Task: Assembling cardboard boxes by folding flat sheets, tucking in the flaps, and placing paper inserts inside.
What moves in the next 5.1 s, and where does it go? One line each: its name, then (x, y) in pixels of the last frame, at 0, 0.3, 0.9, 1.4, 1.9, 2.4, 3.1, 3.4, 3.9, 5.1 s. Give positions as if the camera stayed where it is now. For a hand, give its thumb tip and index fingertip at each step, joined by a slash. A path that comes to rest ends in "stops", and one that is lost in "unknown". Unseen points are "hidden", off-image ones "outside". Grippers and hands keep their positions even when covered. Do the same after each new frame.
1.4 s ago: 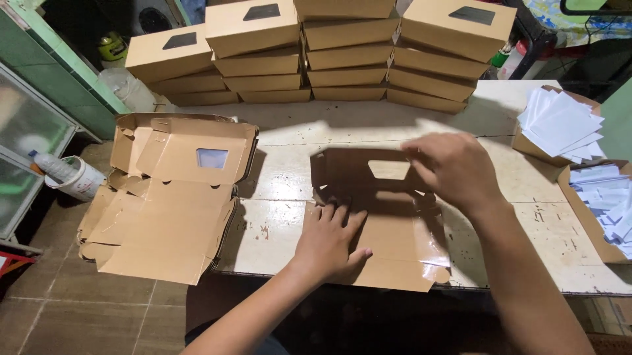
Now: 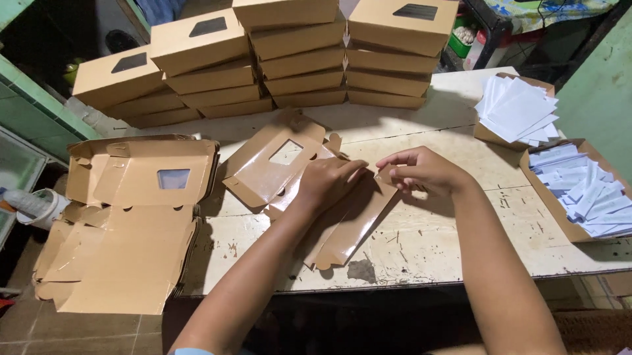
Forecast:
brown cardboard box blank with window: (312, 191) (311, 188) (313, 186) (309, 185) (307, 184) (303, 186) (302, 187) (320, 174) (354, 163) (344, 173)
left hand: (362, 168)/(361, 165) (355, 165)/(362, 160) (355, 166)/(359, 159) (360, 168)/(369, 169) (366, 178)/(374, 168) (361, 165)/(366, 155) (360, 171)/(368, 158) (353, 182)/(364, 166) (356, 211)/(363, 207) (378, 204)/(384, 202)
right hand: (392, 175)/(382, 170) (412, 166)/(384, 161) (395, 166)/(383, 171) (382, 166)/(381, 178) (377, 168)/(376, 174) (377, 171)/(369, 168) (332, 254)/(336, 225) (378, 237)/(359, 223) (408, 213)/(404, 205) (394, 204)/(409, 216)

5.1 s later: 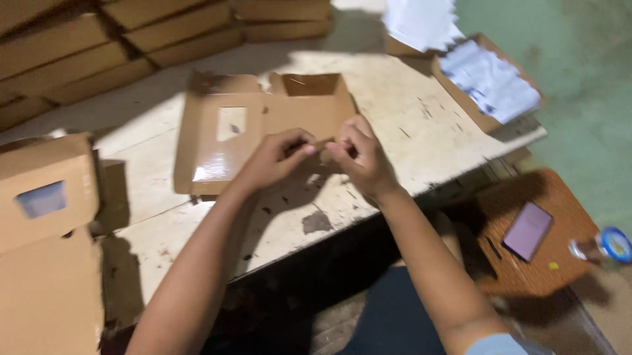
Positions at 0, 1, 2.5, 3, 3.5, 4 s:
brown cardboard box blank with window: (267, 126) (264, 128) (252, 129) (251, 133) (249, 130) (235, 131)
left hand: (313, 150)/(318, 146) (319, 152)/(323, 140) (308, 153)/(311, 136) (309, 152)/(315, 147) (283, 184)/(274, 153) (206, 204)/(155, 196)
right hand: (329, 145)/(346, 152) (323, 151)/(343, 144) (324, 164)/(315, 148) (324, 160)/(317, 143) (304, 168)/(304, 166) (267, 167)/(271, 169)

